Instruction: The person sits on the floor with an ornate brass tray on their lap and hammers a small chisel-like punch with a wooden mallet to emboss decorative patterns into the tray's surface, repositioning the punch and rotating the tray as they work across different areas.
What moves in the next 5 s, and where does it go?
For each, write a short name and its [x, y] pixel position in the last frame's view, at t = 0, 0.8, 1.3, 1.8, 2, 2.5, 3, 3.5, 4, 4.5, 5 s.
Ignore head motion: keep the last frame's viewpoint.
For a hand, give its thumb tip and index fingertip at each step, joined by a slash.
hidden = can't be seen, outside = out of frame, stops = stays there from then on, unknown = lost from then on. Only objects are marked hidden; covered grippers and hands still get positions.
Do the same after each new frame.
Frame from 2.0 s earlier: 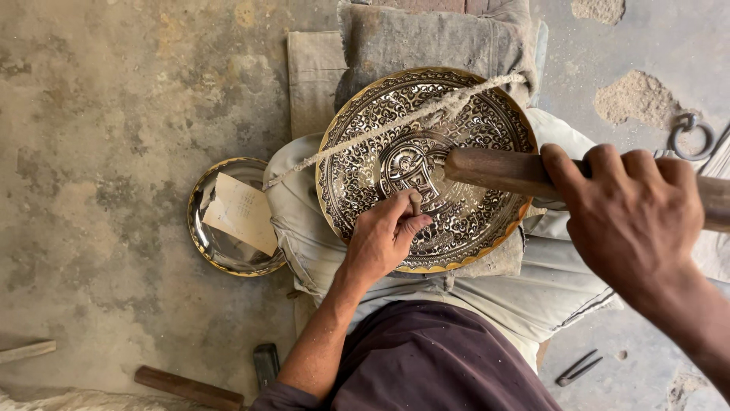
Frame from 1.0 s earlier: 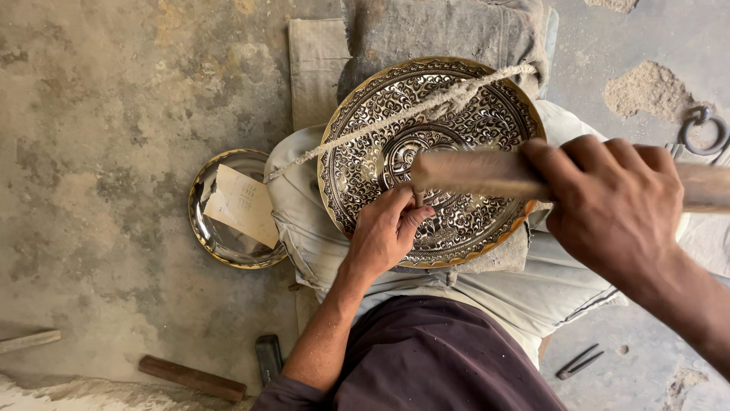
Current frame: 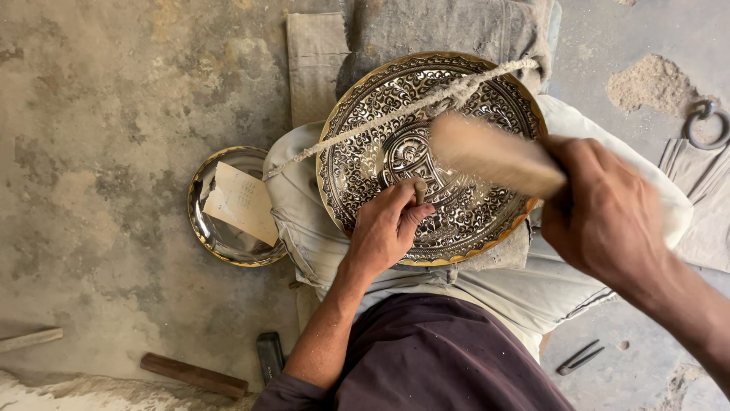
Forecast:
flat wooden mallet: [542, 174] [559, 190] [587, 198] [583, 165] [461, 178] [465, 189] [468, 185] [480, 186] [501, 181] [517, 177] [534, 173]
small metal punch: [420, 193] [421, 199] [375, 217] [387, 224] [387, 222] [391, 226] [391, 223] [391, 223] [391, 223] hidden hidden
left hand: [431, 207]/[424, 188] [434, 215]/[425, 199] [402, 213]/[389, 211] [410, 216]/[396, 216] [411, 215]/[397, 217] [412, 220]/[401, 219] [412, 219]/[400, 218] [414, 219]/[404, 219] stops
right hand: [553, 188]/[550, 144] [559, 193]/[540, 165] [585, 201]/[575, 166] [526, 169]/[519, 143] [483, 167]/[440, 137] [461, 194]/[426, 157] [459, 197]/[429, 157] [453, 198]/[426, 160] [465, 196]/[447, 166] [454, 194]/[439, 161] [448, 192]/[437, 159]

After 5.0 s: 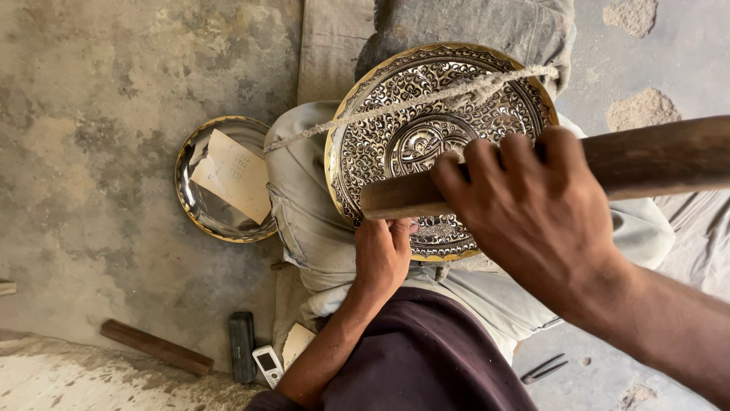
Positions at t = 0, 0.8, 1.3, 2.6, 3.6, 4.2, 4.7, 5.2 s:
large ornate brass tray: [441, 152] [441, 152] [441, 152] [441, 152] [441, 152] [441, 152] [441, 152] [445, 167]
flat wooden mallet: [547, 172] [521, 187] [459, 159] [531, 167] [531, 175] [519, 180] [543, 212] [675, 320]
small metal punch: hidden [375, 220] [375, 208] hidden hidden hidden [356, 208] [332, 193]
left hand: [406, 210]/[401, 212] [399, 214]/[386, 213] [399, 204]/[386, 205] [395, 210]/[390, 208] [397, 206]/[391, 207] [397, 209]/[392, 208] [383, 216]/[371, 213] [361, 179]/[339, 170]
right hand: [457, 182]/[451, 146] [476, 188]/[461, 148] [472, 152]/[440, 111] [450, 179]/[442, 144] [449, 174]/[463, 157] [457, 184]/[461, 156] [479, 220]/[473, 194] [618, 330]/[639, 329]

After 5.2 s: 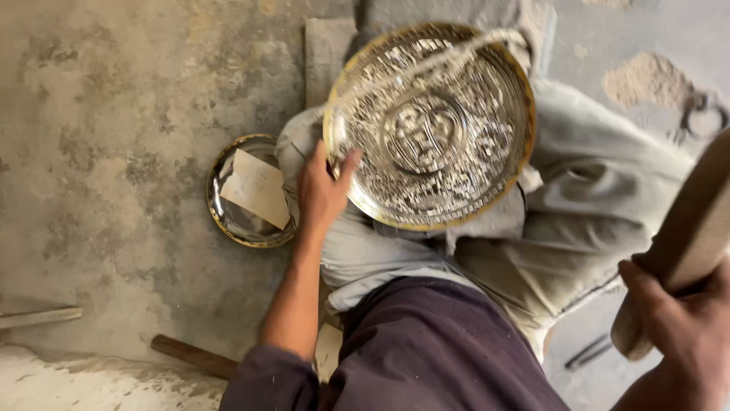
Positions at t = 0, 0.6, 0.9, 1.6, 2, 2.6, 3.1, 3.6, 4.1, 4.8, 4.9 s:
large ornate brass tray: [429, 126] [510, 158] [486, 147] [479, 125] [491, 118] [451, 126] [440, 126] stops
flat wooden mallet: [682, 240] [715, 329] [569, 256] [581, 181] [699, 77] [586, 120] [644, 183] [606, 145] [588, 103] [561, 112] [581, 116]
small metal punch: [335, 169] [386, 222] [380, 182] [357, 88] [330, 99] [295, 195] [403, 163] [438, 164] [429, 174] hidden hidden
knotted white rope: [416, 70] [423, 191] [434, 163] [458, 117] [450, 96] [428, 101] stops
left hand: [358, 151]/[339, 149] [391, 187]/[384, 192] [389, 159]/[382, 157] [387, 48]/[364, 66] [359, 65]/[351, 58] [304, 182]/[293, 174] [428, 181]/[412, 167] [459, 174]/[445, 166] [453, 169]/[438, 170] stops
right hand: [626, 260]/[650, 258] [646, 331]/[671, 325] [537, 278]/[541, 241] [553, 205]/[554, 174] [667, 75]/[663, 22] [562, 159]/[576, 129] [601, 211]/[620, 189] [600, 171]/[623, 130] [534, 102]/[526, 75] [525, 109]/[526, 81] [528, 119]/[532, 92]

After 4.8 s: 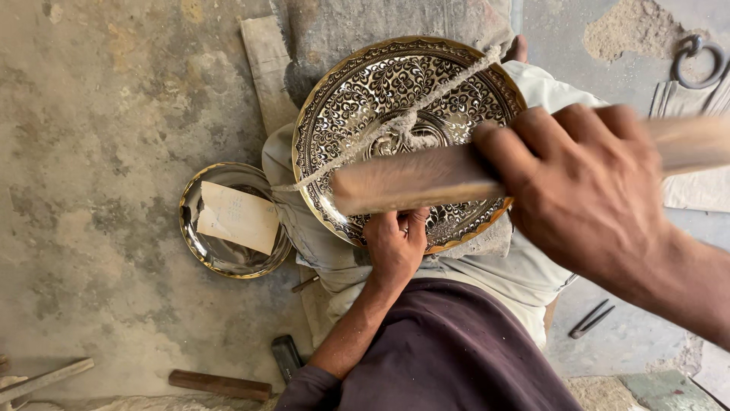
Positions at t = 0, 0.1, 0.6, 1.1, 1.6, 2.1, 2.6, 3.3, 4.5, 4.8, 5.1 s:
flat wooden mallet: [536, 163] [559, 162] [535, 167] [581, 165] [557, 148] [536, 135] [527, 138] [555, 168] [567, 158] [541, 154] [552, 125]
small metal punch: hidden hidden hidden [415, 189] [421, 189] [421, 188] [423, 187] [426, 192] stops
left hand: [427, 201]/[414, 194] [428, 200]/[415, 196] [427, 201]/[412, 193] [436, 200]/[423, 196] [442, 202]/[426, 198] [440, 198]/[425, 196] [440, 199]/[426, 195] [440, 201]/[426, 195] [443, 211]/[435, 187] stops
right hand: [496, 161]/[493, 128] [501, 166]/[501, 135] [507, 165]/[491, 132] [587, 156]/[564, 132] [562, 163]/[527, 117] [561, 158]/[537, 105] [552, 172]/[536, 123] [556, 176]/[551, 136] [587, 181]/[593, 136] [556, 170]/[556, 125] [552, 175]/[552, 126]

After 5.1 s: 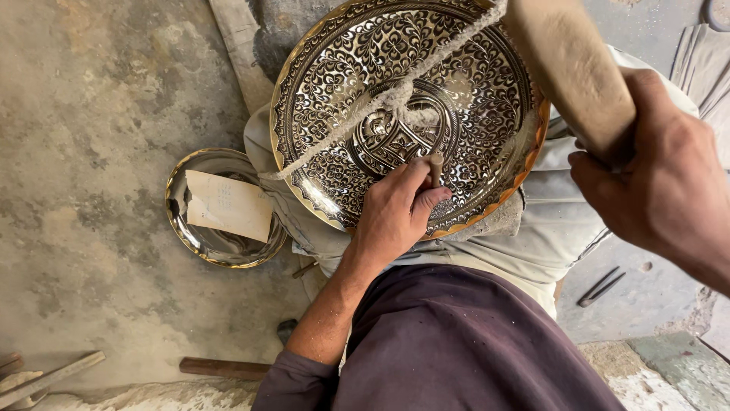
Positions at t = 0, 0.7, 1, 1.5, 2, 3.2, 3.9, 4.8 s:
flat wooden mallet: [584, 86] [591, 101] [581, 101] [577, 155] [592, 173] [616, 209] [611, 216] [621, 166]
small metal punch: [436, 169] [438, 170] [439, 170] [439, 173] [434, 181] [427, 191] [382, 197] [450, 174]
left hand: [447, 189]/[439, 162] [449, 190]/[443, 159] [449, 191]/[443, 161] [449, 192]/[442, 163] [439, 195]/[433, 176] [452, 234]/[421, 193] [409, 214]/[398, 202] [457, 196]/[452, 168]
right hand: [582, 147]/[583, 87] [600, 151]/[595, 92] [587, 162]/[603, 100] [603, 169]/[600, 105] [614, 175]/[595, 131] [581, 220]/[607, 188] [577, 227]/[597, 193] [632, 163]/[617, 133]

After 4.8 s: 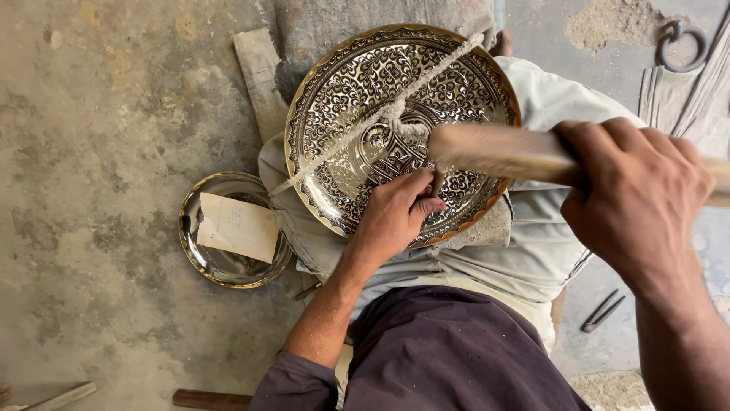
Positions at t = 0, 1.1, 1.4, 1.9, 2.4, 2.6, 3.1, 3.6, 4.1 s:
flat wooden mallet: [576, 162] [577, 214] [566, 188] [558, 139] [563, 137] [551, 149] [564, 142] [534, 194] [537, 198]
left hand: [446, 201]/[440, 177] [439, 204]/[440, 181] [437, 210]/[437, 176] [437, 207]/[435, 178] [436, 208]/[435, 179] stops
right hand: [584, 159]/[569, 135] [586, 230]/[590, 196] [588, 198]/[585, 166] [551, 189]/[566, 141] [562, 200]/[564, 151] [545, 193]/[560, 151] [553, 195]/[571, 159] [553, 208]/[557, 168] [559, 218]/[560, 174]

